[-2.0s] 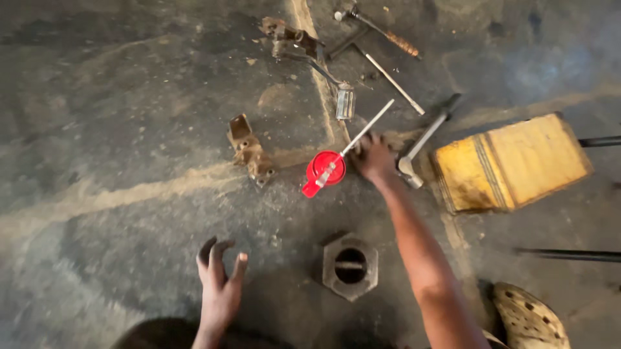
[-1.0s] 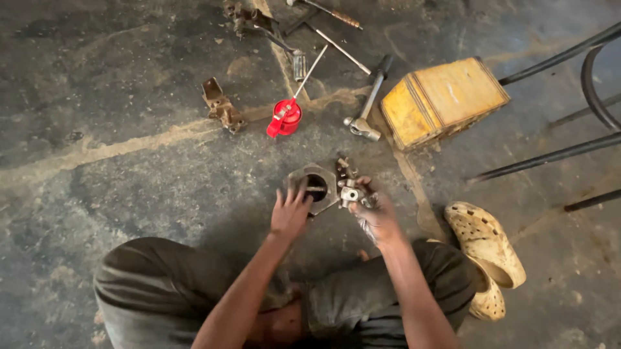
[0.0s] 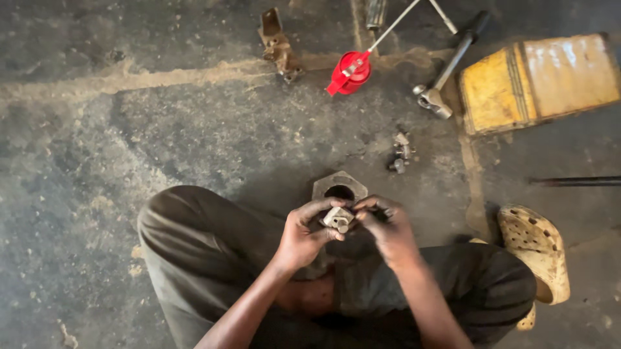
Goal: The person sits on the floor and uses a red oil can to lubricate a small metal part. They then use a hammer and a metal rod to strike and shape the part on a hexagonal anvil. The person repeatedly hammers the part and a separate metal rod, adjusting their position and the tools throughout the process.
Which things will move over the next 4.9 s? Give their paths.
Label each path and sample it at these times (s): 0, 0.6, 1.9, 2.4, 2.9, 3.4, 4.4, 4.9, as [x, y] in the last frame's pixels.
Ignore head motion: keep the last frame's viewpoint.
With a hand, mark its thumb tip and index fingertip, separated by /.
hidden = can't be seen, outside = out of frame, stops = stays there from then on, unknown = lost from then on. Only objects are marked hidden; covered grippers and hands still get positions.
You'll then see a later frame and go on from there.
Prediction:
red oil can: [351, 72] [351, 72] [409, 183] [421, 242] [415, 247] [411, 250] [420, 237] [419, 240]
small silver metal block part: [338, 219] [340, 221] [266, 201] [286, 214] [289, 216] [289, 217] [298, 201] [296, 196]
left hand: [341, 232]/[342, 203] [345, 238]/[345, 205] [262, 181]/[277, 195] [277, 187]/[297, 208] [286, 191]/[301, 209] [285, 192]/[301, 210] [281, 177]/[308, 190] [279, 182]/[308, 185]
right hand: [358, 214]/[354, 210] [379, 190]/[370, 184] [465, 161]/[463, 168] [477, 222]/[481, 229] [476, 230]/[485, 238] [471, 224]/[484, 241] [481, 219]/[488, 222] [481, 217]/[488, 226]

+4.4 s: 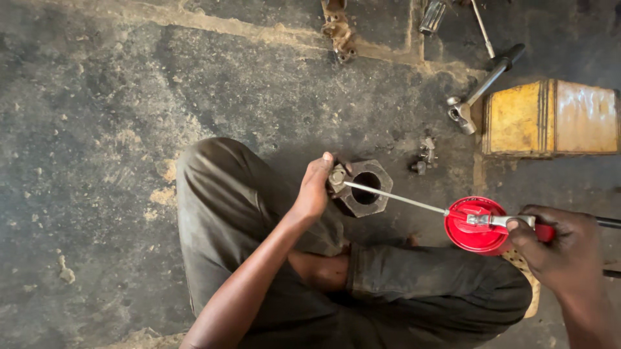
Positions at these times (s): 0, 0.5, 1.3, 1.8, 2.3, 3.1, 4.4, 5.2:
red oil can: [477, 225] [472, 228] [462, 235] [449, 235] [452, 233] [451, 232] [450, 223] [462, 220]
small silver metal block part: [338, 178] [343, 172] [341, 169] [339, 165] [344, 157] [345, 157] [336, 154] [342, 158]
left hand: [327, 152]/[348, 170] [331, 155]/[355, 164] [327, 156]/[349, 160] [326, 154]/[345, 153] [339, 159]/[341, 148] [346, 163]/[341, 146] [320, 147]/[353, 156] [334, 157]/[350, 154]
right hand: [513, 223]/[518, 227] [511, 222]/[515, 231] [500, 223]/[505, 235] [488, 223]/[485, 234] [493, 225]/[488, 228] [492, 224]/[487, 236] [485, 221]/[483, 234] [498, 219]/[497, 226]

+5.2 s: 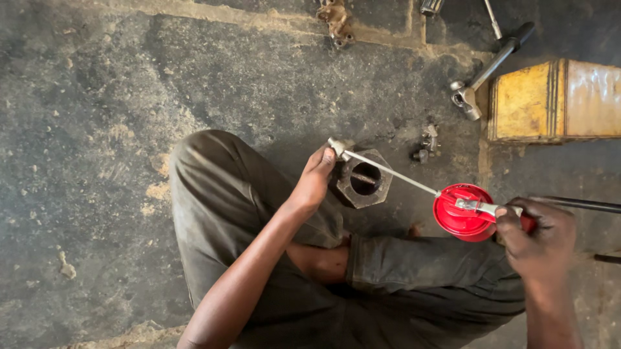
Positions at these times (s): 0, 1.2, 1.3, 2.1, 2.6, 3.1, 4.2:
red oil can: [466, 212] [394, 116] [388, 112] [398, 116] stops
small silver metal block part: [340, 148] [349, 149] [360, 162] [377, 168] [374, 169] [369, 169] [349, 85]
hexagonal metal anvil: [364, 179] [364, 179] [364, 179] [364, 179] [364, 179] [351, 183] [353, 182]
steel ball-peen hammer with black grip: [489, 71] [489, 71] [489, 71] [489, 71] [489, 71] [489, 71] [480, 61]
left hand: [331, 148]/[348, 144] [343, 166]/[339, 144] [351, 176]/[350, 153] [355, 181]/[357, 160] [349, 182]/[355, 163] [361, 164]/[357, 150] [338, 133]/[314, 104]
right hand: [504, 210]/[503, 217] [423, 131]/[423, 129] [425, 136]/[434, 131] [426, 151]/[439, 141] [415, 151]/[429, 138] [363, 180]/[367, 163] [444, 75]/[463, 73]

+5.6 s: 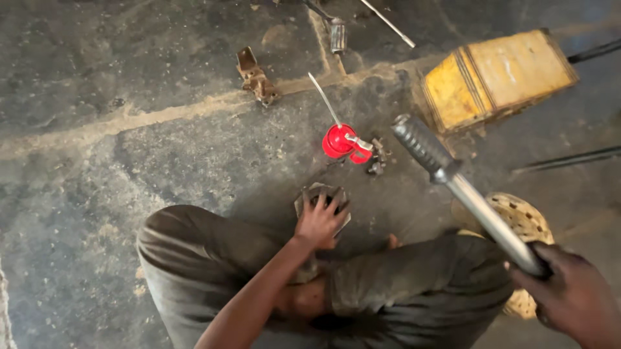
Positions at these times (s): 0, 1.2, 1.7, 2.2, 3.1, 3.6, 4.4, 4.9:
red oil can: [342, 142] [342, 142] [355, 121] [336, 114] [320, 80] [376, 88] [364, 77] [364, 77]
hexagonal metal anvil: [322, 208] [279, 143] stops
steel ball-peen hammer with black grip: [482, 213] [304, 134] [306, 154] [334, 146] [446, 184] [442, 164] [309, 179] [298, 185]
left hand: [338, 240]/[352, 204] [317, 175]/[295, 172] [336, 193]/[317, 203] [365, 217]/[350, 193] [327, 70]/[292, 87] [380, 105]/[362, 77] [350, 246]/[340, 250] [348, 244]/[343, 249]
right hand: [516, 272]/[525, 263] [365, 140]/[382, 118] [344, 133]/[357, 111] [345, 152]/[351, 147] [438, 197]/[441, 194] [426, 189]/[431, 185] [312, 175]/[316, 174] [308, 175]/[312, 171]

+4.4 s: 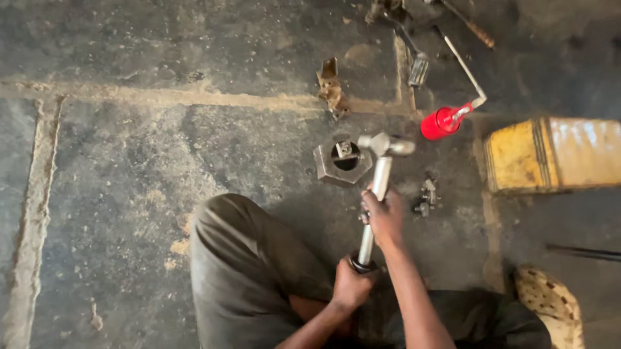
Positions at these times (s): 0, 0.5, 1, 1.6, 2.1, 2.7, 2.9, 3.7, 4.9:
steel ball-peen hammer with black grip: [376, 199] [366, 201] [409, 216] [387, 209] [380, 206] [370, 198] [388, 205] [415, 215] [393, 230]
left hand: [381, 271]/[369, 273] [377, 269]/[372, 272] [388, 268]/[381, 261] [386, 274]/[381, 274] [385, 269]/[382, 271] [382, 265]/[380, 266] [386, 269]/[385, 270] [386, 264]/[381, 256] [391, 284]/[385, 279]
right hand: [364, 195]/[368, 194] [358, 194]/[363, 191] [399, 210]/[407, 206] [380, 199]/[386, 194] [374, 195]/[379, 191] [363, 190]/[367, 187] [382, 195]/[386, 191] [405, 204]/[416, 203] [393, 210]/[389, 210]

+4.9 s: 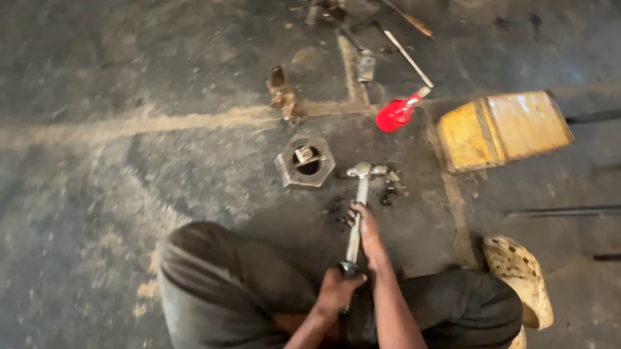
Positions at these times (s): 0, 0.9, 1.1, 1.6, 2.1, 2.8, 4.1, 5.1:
steel ball-peen hammer with black grip: [357, 223] [340, 205] [340, 205] [340, 205] [340, 205] [340, 205] [340, 205] [361, 241]
T-handle metal rod wrench: [405, 54] [405, 54] [406, 55] [410, 56] [503, 37] [391, 152] [380, 140] [362, 132]
left hand: [363, 275]/[357, 271] [322, 173]/[304, 154] [270, 148]/[269, 148] [269, 162]/[279, 160] [280, 148]/[273, 145] [250, 180]/[245, 176] [396, 153]/[397, 134] [368, 131]/[371, 138]
right hand: [355, 204]/[352, 203] [429, 109]/[443, 102] [434, 98]/[441, 88] [425, 79]/[435, 79] [511, 104]/[512, 112] [404, 146]/[385, 150] [371, 126]/[359, 123] [355, 221]/[353, 222]

